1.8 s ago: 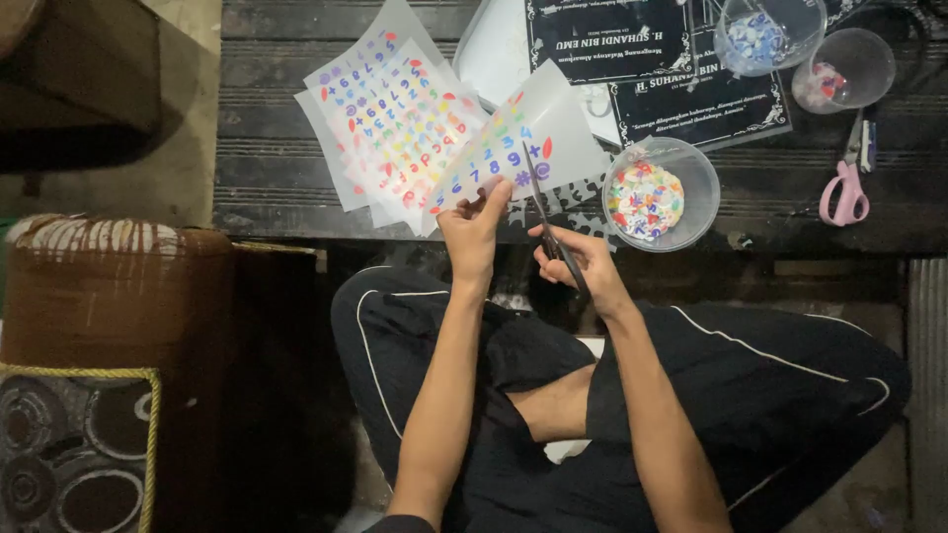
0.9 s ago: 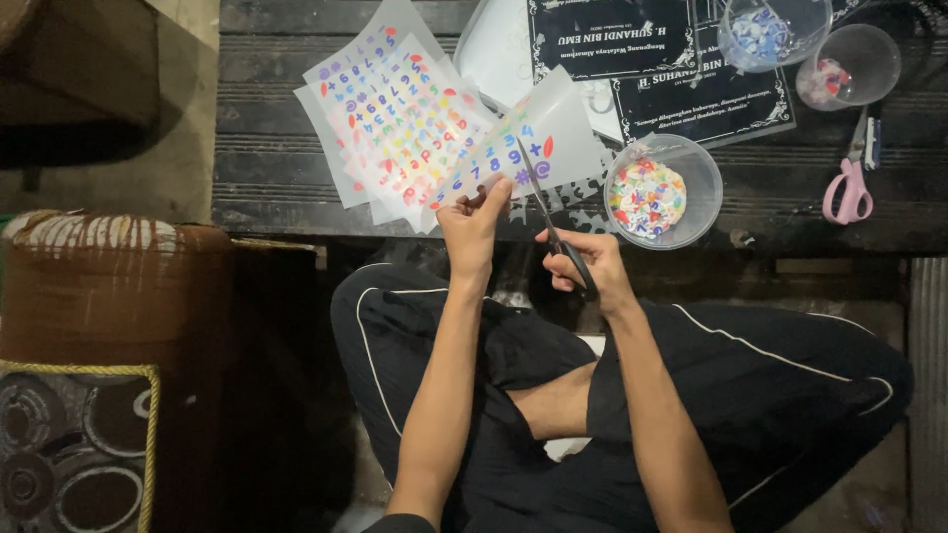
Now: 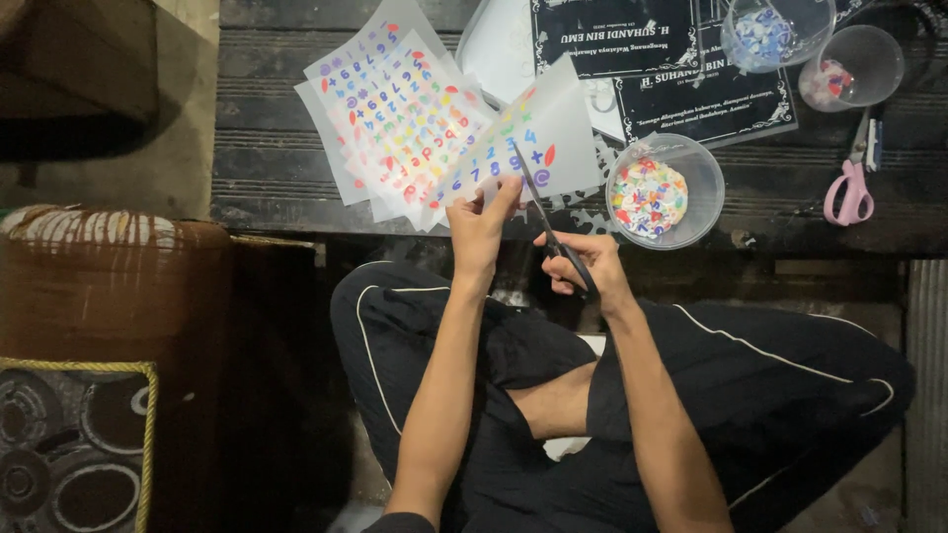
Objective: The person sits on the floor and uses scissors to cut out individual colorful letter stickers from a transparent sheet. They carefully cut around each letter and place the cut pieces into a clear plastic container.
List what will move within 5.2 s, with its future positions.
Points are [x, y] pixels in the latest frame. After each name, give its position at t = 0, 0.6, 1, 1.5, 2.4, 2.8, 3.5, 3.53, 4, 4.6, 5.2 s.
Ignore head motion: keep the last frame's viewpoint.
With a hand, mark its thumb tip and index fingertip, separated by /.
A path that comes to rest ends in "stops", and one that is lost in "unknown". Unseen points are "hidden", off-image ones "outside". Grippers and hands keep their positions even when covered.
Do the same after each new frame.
black-handled scissors: [550, 232] [549, 231] [553, 229] [554, 228] [563, 229] [560, 230] [560, 239] [560, 240] [559, 256] [559, 255] [558, 241]
translucent sheet of colorful letter stickers: [518, 145] [522, 149] [521, 146] [521, 144] [525, 157] [517, 158] [505, 156] [504, 156] [496, 206] [499, 203] [501, 174]
left hand: [522, 176]/[521, 197] [522, 177]/[515, 179] [528, 171]/[524, 196] [534, 184]/[521, 177] [547, 178]/[546, 196] [537, 196]/[524, 178] [531, 208]/[514, 194] [532, 208]/[514, 193] [549, 215]/[508, 232] [534, 216]/[515, 233] [544, 198]/[520, 218]
right hand: [548, 259]/[542, 236] [549, 259]/[537, 242] [557, 258]/[540, 242] [558, 259]/[540, 242] [562, 255]/[544, 240] [563, 258]/[542, 243] [572, 274]/[552, 260] [573, 275]/[552, 261] [576, 287]/[560, 276] [579, 291]/[556, 274] [571, 270]/[546, 261]

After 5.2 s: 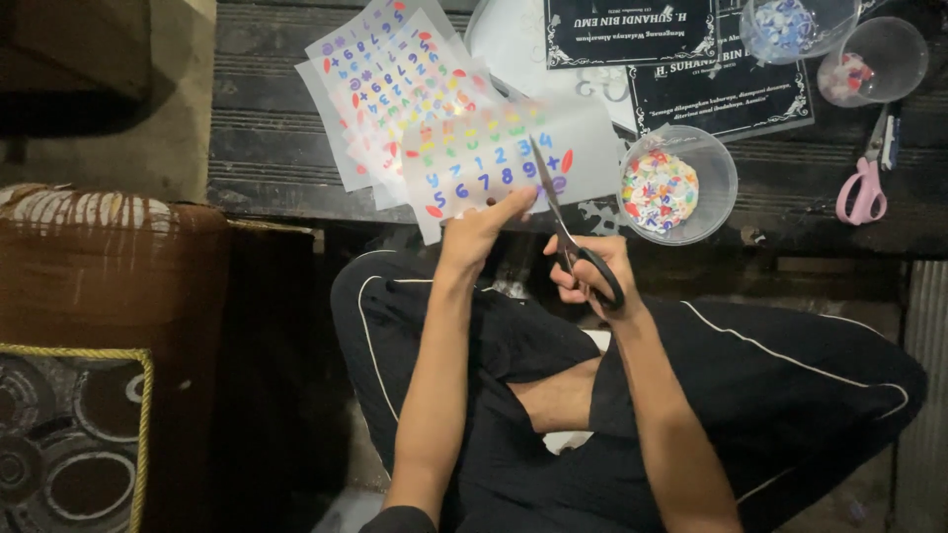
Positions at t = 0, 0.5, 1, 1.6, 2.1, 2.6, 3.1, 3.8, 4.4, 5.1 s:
black-handled scissors: [564, 231] [571, 225] [574, 231] [572, 246] [573, 254] [576, 258] [566, 236] [559, 239] [574, 235] [585, 237]
translucent sheet of colorful letter stickers: [508, 160] [533, 153] [524, 150] [513, 172] [508, 197] [512, 205] [507, 141] [508, 158] [543, 148] [559, 137]
left hand: [553, 187]/[526, 206] [558, 189]/[552, 192] [551, 193]/[541, 191] [534, 209]/[523, 219] [535, 222]/[519, 233] [542, 229]/[525, 231] [544, 197]/[529, 207] [529, 206]/[517, 211] [533, 179]/[528, 188] [545, 188]/[542, 200]
right hand: [577, 262]/[550, 251] [575, 250]/[552, 242] [583, 258]/[563, 250] [589, 277]/[570, 266] [595, 288]/[573, 275] [592, 290]/[580, 278] [575, 264]/[555, 256] [563, 264]/[548, 258] [564, 265]/[562, 246] [592, 273]/[570, 255]

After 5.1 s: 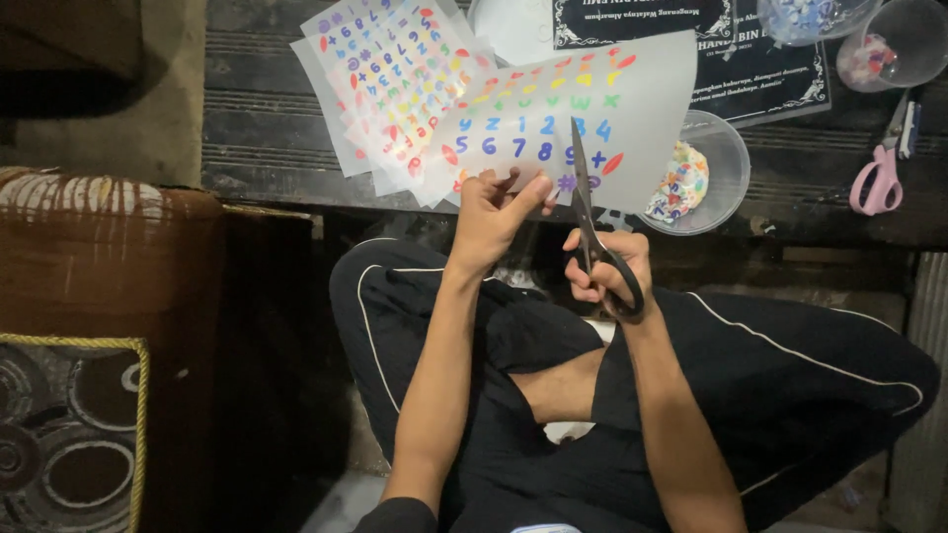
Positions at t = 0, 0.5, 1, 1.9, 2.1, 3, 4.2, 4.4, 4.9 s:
black-handled scissors: [588, 230] [587, 229] [584, 230] [584, 239] [579, 235] [577, 233] [576, 230] [574, 225] [569, 216]
translucent sheet of colorful letter stickers: [563, 126] [573, 106] [576, 98] [553, 151] [539, 162] [556, 177] [556, 177] [555, 167] [554, 153]
left hand: [548, 179]/[544, 191] [549, 178]/[546, 191] [549, 174]/[542, 187] [535, 183]/[519, 188] [531, 178]/[526, 182] [536, 171]/[536, 169] [540, 171]/[508, 157] [535, 168]/[506, 151] [529, 157]/[516, 140]
right hand: [594, 267]/[572, 247] [594, 265]/[572, 247] [577, 263]/[567, 245] [587, 268]/[576, 257] [577, 266]/[571, 255] [575, 262]/[571, 251] [571, 254]/[568, 239] [568, 248]/[565, 234] [561, 234]/[562, 224]

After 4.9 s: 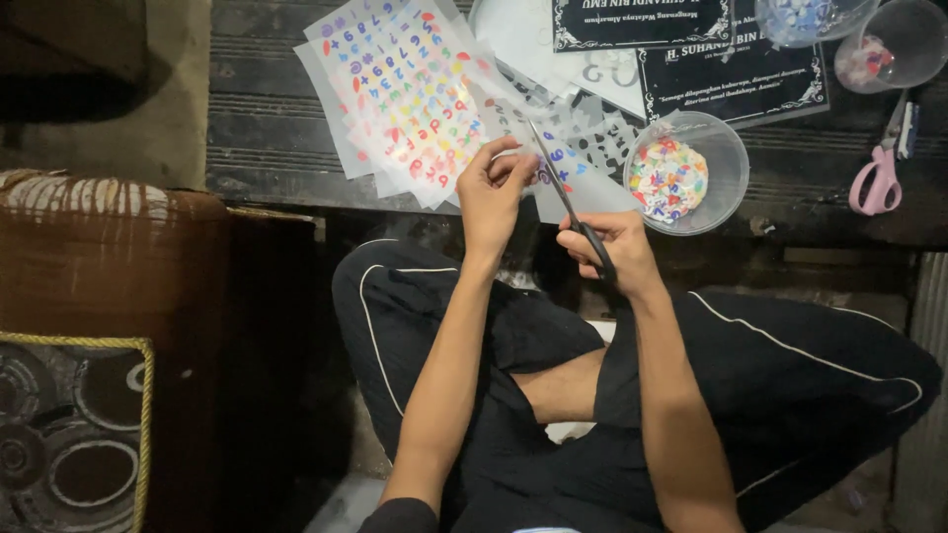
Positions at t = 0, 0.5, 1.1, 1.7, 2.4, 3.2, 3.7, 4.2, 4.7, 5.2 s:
black-handled scissors: [572, 218] [579, 178] [629, 155] [708, 186] [581, 252] stops
translucent sheet of colorful letter stickers: [557, 155] [580, 131] [617, 135] stops
small purple sticker cutout: hidden [532, 150] [571, 189] [614, 207] [560, 197] stops
left hand: [532, 159]/[519, 142] [524, 149]/[510, 136] [570, 195]/[564, 155] [608, 214]/[606, 205] [555, 197]/[556, 203] [561, 196]/[563, 200] [560, 195]/[562, 199] [560, 195]/[561, 198] [571, 205]/[570, 210] [561, 203]/[562, 206]
right hand: [564, 236]/[565, 226] [560, 190]/[565, 189] [577, 193]/[604, 165] [629, 204]/[667, 187] [571, 318]/[567, 278] [577, 299]/[568, 274] [576, 297]/[566, 267] [572, 289]/[563, 276] [558, 285]/[566, 293] [553, 289]/[565, 289]

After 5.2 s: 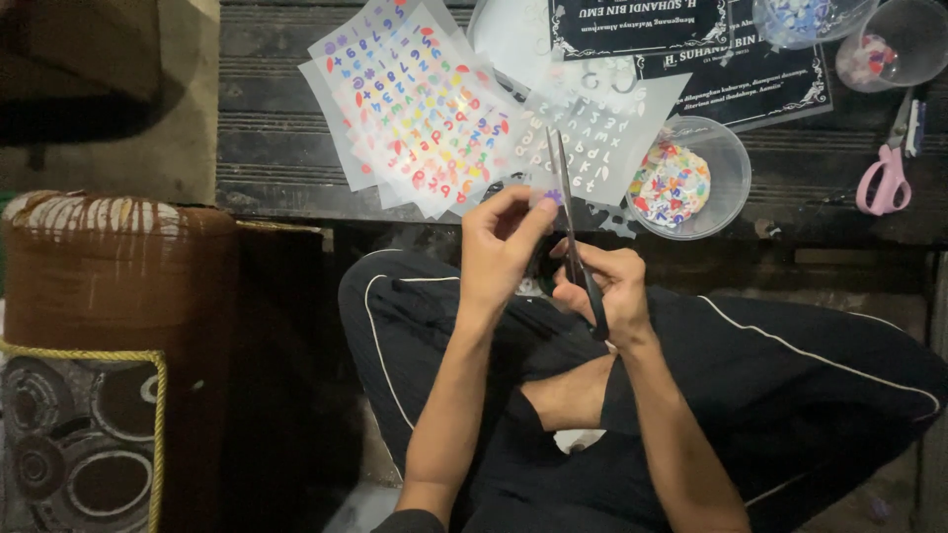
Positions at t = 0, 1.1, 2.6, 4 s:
black-handled scissors: [573, 246] [575, 250] [584, 262] [583, 267]
small purple sticker cutout: [551, 195] [561, 204] [544, 212] [538, 221]
left hand: [552, 204]/[553, 207] [552, 207]/[554, 216] [537, 211]/[540, 225] [534, 221]/[533, 232]
right hand: [546, 290]/[559, 289] [575, 290]/[551, 275] [576, 307]/[572, 285] [573, 304]/[565, 285]

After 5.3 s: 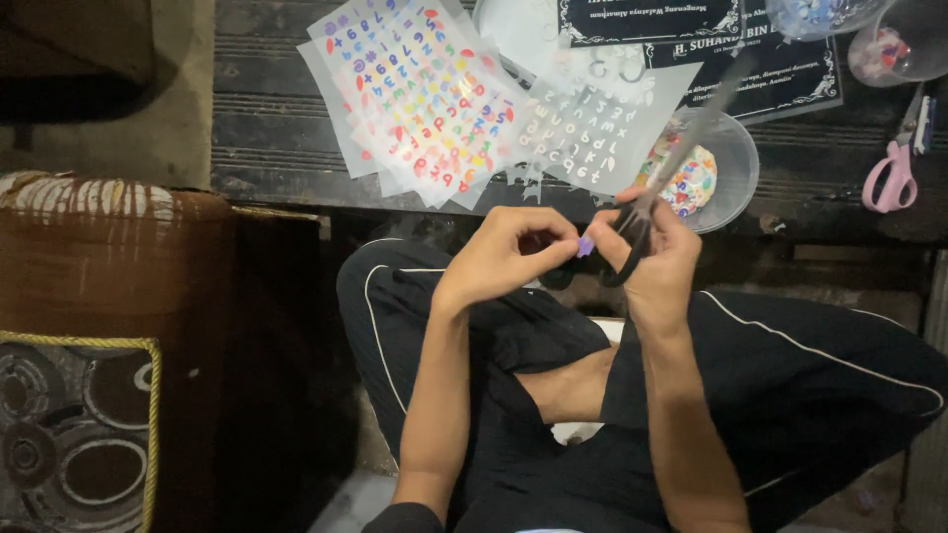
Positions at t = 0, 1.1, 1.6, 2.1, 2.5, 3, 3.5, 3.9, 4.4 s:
black-handled scissors: [652, 195] [600, 277] [601, 279] [600, 281] [599, 279] [635, 223] [701, 213] [639, 228] [580, 260]
small purple sticker cutout: [585, 244] [557, 226] [563, 232] [563, 235] [564, 234] [566, 227] [601, 253] [577, 217] [554, 206]
left hand: [569, 249]/[572, 253] [557, 231]/[556, 246] [565, 237]/[558, 254] [566, 242]/[562, 257] [561, 241]/[563, 254] [565, 233]/[566, 243] [582, 249]/[589, 254] [572, 219]/[576, 227] [546, 208]/[549, 219]
right hand: [590, 225]/[616, 199] [605, 347]/[593, 311] [602, 339]/[597, 316] [601, 335]/[594, 319] [595, 330]/[601, 321] [606, 282]/[599, 237] [620, 239]/[651, 211] [599, 299]/[594, 220] [560, 334]/[550, 268]

